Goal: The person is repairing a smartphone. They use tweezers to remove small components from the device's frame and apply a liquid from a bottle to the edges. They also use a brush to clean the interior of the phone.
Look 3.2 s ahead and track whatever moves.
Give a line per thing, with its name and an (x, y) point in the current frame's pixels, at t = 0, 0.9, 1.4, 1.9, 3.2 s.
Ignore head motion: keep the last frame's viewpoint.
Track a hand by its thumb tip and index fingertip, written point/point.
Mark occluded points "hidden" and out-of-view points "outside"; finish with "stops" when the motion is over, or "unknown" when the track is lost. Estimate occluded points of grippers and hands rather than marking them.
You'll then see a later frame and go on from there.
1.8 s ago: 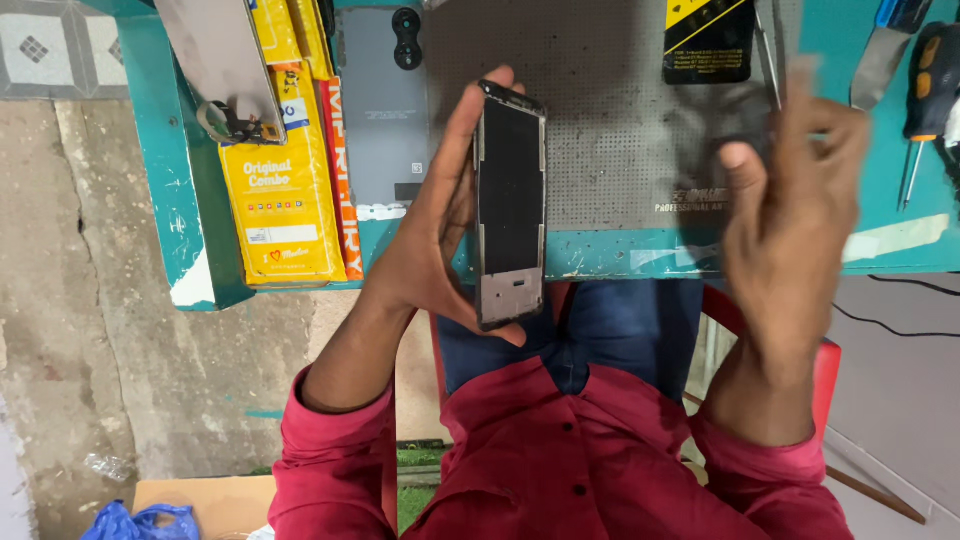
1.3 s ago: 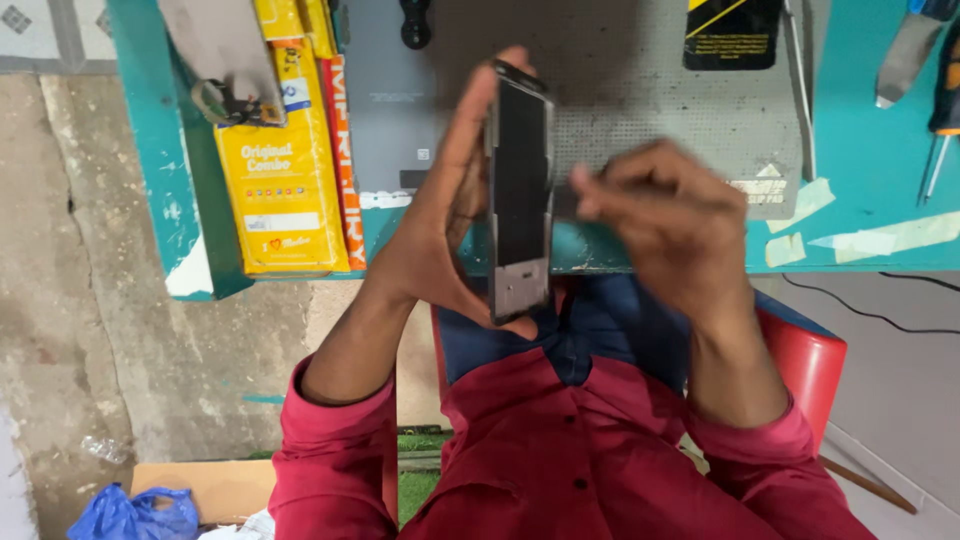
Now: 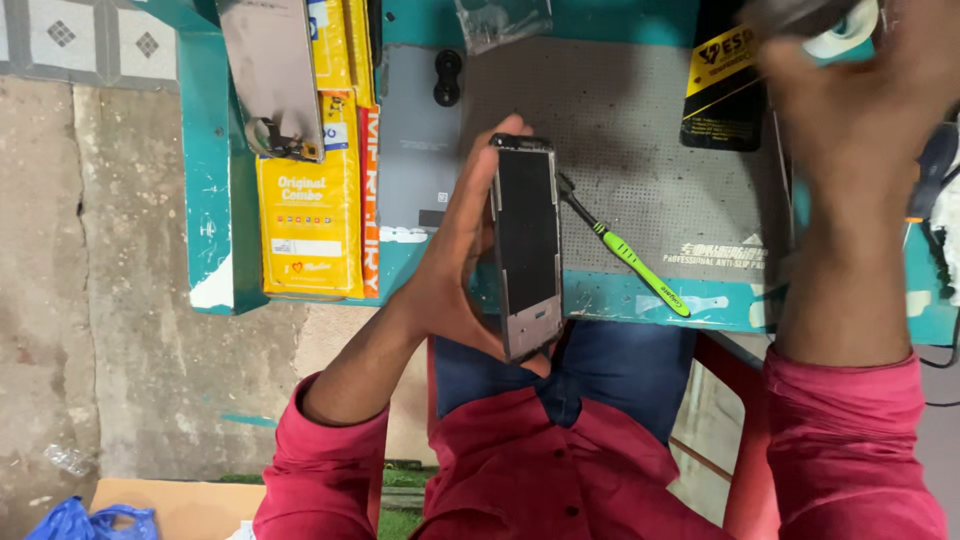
black smartphone frame: (528, 247) (538, 246) (530, 244) (526, 238) (509, 220)
dark bottle with needle tip: hidden (654, 72) (649, 75) (637, 89) (629, 114)
left hand: (535, 375)/(483, 158) (539, 373)/(500, 160) (536, 374)/(493, 150) (538, 368)/(486, 144) (541, 346)/(450, 127)

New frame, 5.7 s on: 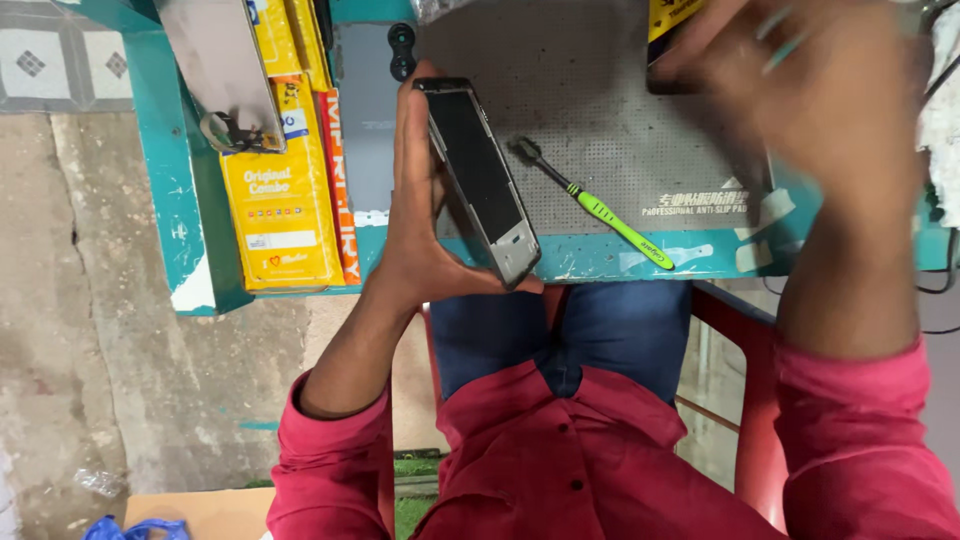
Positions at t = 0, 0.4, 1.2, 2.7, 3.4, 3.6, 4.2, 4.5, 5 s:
black smartphone frame: (478, 180) (486, 180) (517, 179) (529, 173) (549, 179) (527, 158) (510, 141) (504, 142) (502, 143)
metal tweezers: hidden (753, 59) (790, 127) (779, 217) (675, 262) (639, 274) (624, 280) stops
left hand: (534, 294)/(409, 102) (543, 294)/(419, 96) (556, 287)/(470, 95) (560, 282)/(501, 85) (566, 283)/(526, 87) (544, 264)/(496, 77) (525, 246)/(475, 77) (517, 244)/(469, 77) (520, 244)/(462, 73)
right hand: (637, 126)/(675, 79) (703, 163)/(693, 144) (781, 132)/(779, 112) (745, 218)/(755, 189) (638, 248)/(640, 222) (602, 259)/(607, 230) (587, 268)/(594, 240) stops

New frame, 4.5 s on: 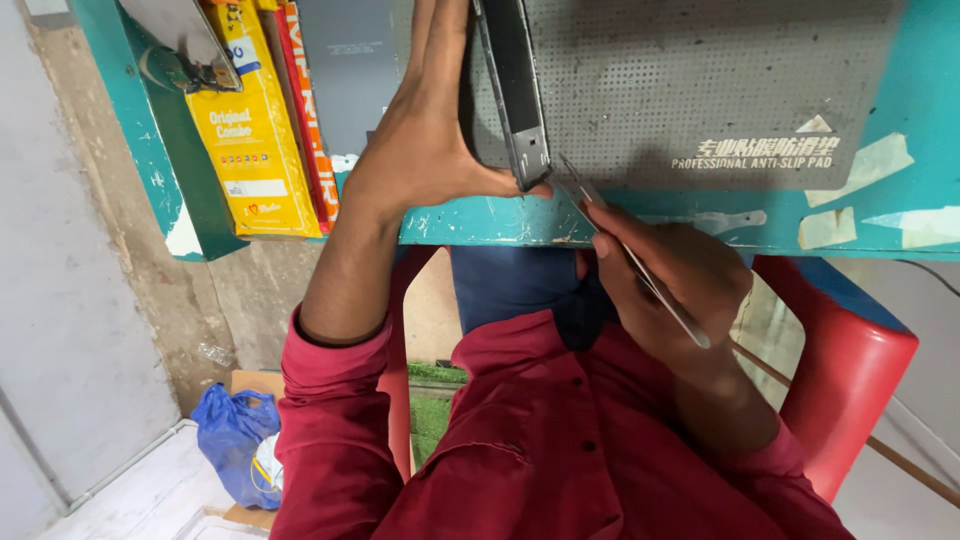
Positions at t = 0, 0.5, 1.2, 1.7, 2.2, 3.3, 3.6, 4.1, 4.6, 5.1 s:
black smartphone frame: (511, 67) (511, 69) (510, 68) (506, 69) (502, 61) (493, 72) (492, 73) (501, 68) stops
metal tweezers: (633, 255) (635, 255) (616, 250) (612, 258) (607, 227) (558, 36) (563, 29) (580, 15) (584, 11) (594, 5)
right hand: (599, 235)/(605, 204) (597, 232)/(601, 202) (582, 218)/(580, 188) (574, 218)/(568, 190) (568, 191)/(562, 155) (537, 16)/outside (535, 8)/outside outside (543, 3)/outside outside

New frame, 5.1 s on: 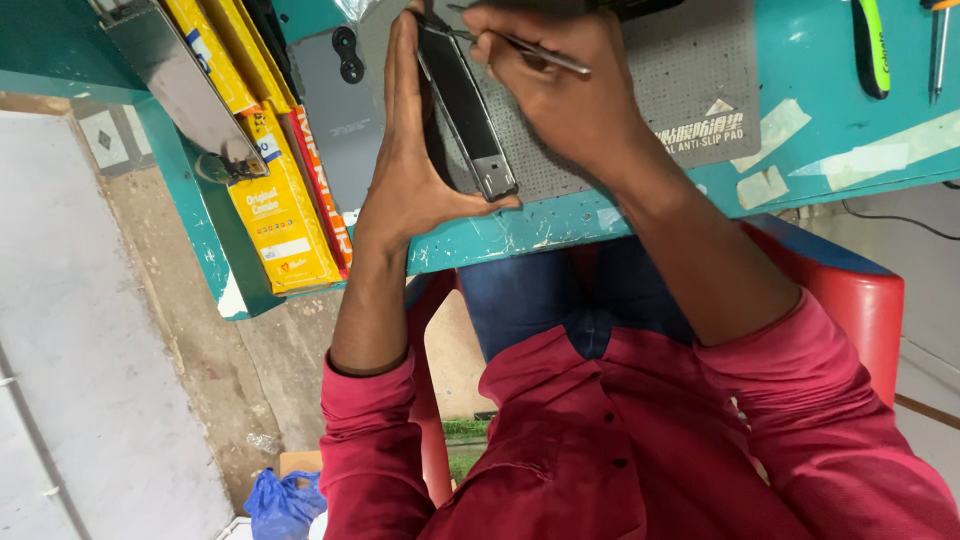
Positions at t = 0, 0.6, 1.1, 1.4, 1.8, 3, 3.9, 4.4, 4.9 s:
black smartphone frame: (466, 110) (464, 104) (462, 106) (464, 110) (461, 103) (468, 121) (459, 119) (458, 121) (453, 123)
metal tweezers: (521, 45) (590, 208) (588, 218) (585, 203) (570, 230) (535, 144) (557, 231) (550, 198) (522, 135)
left hand: (524, 211)/(400, 28) (520, 207)/(398, 31) (513, 206)/(398, 38) (510, 209)/(399, 41) (511, 207)/(395, 43) (514, 209)/(404, 52) (514, 211)/(395, 47) (515, 216)/(389, 45) (516, 219)/(387, 42)
right hand: (486, 42)/(469, 27) (549, 192)/(533, 166) (544, 194)/(527, 164) (546, 190)/(533, 163) (537, 200)/(525, 166) (504, 122)/(488, 100) (521, 190)/(501, 158) (517, 175)/(492, 136) (490, 125)/(469, 88)

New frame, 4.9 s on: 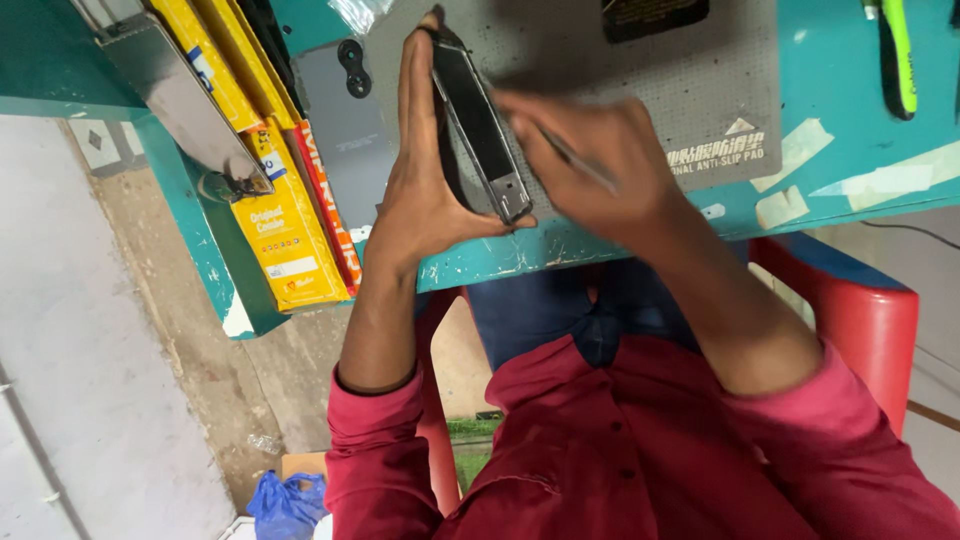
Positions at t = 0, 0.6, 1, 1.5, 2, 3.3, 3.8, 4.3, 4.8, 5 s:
black smartphone frame: (478, 129) (486, 129) (487, 127) (484, 124) (486, 125) (477, 128) (473, 129) (482, 134) (491, 151) (495, 125)
metal tweezers: (555, 143) (548, 91) (557, 71) (561, 78) (554, 73) (557, 60) (542, 75) (556, 47) (567, 53) (580, 45)
left hand: (542, 225)/(411, 46) (543, 223)/(416, 47) (547, 226)/(414, 48) (547, 228)/(409, 44) (549, 228)/(412, 42) (534, 229)/(411, 44) (537, 228)/(404, 39) (533, 233)/(414, 47) (543, 244)/(424, 41) (540, 223)/(424, 19)
right hand: (521, 133)/(501, 95) (511, 73)/(491, 42) (517, 64)/(498, 33) (519, 64)/(503, 29) (515, 57)/(499, 24) (524, 57)/(497, 42) (509, 60)/(487, 35) (514, 47)/(489, 21) (522, 55)/(496, 34) (536, 46)/(509, 32)

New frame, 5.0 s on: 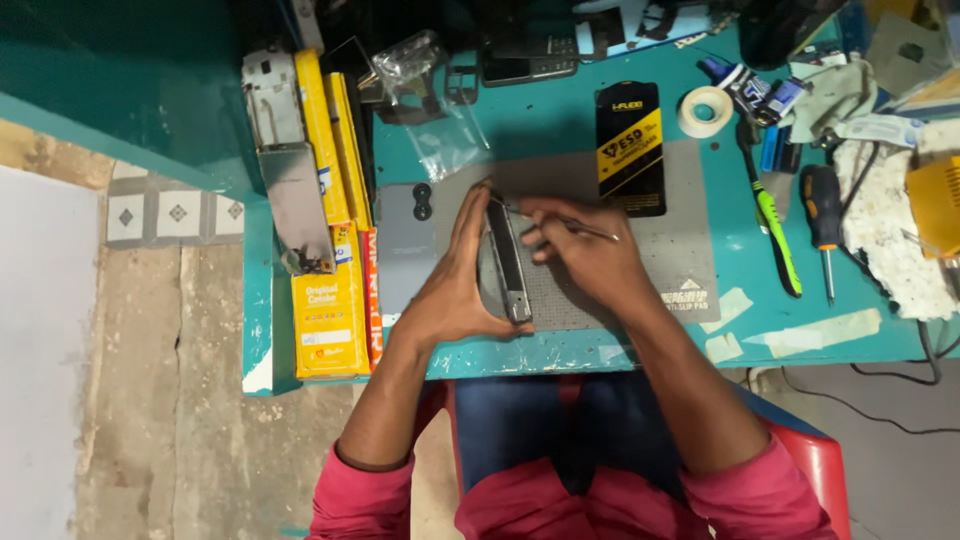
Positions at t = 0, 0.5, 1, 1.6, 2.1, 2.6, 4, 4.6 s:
metal tweezers: (567, 224) (562, 290) (572, 329) (552, 297) (584, 338) (636, 299) (671, 362) (700, 372)
right hand: (541, 218)/(524, 209) (536, 274)/(525, 247) (541, 308)/(527, 280) (527, 273)/(515, 250) (556, 330)/(543, 306) (616, 300)/(600, 282) (646, 350)/(651, 320) (675, 353)/(678, 333)

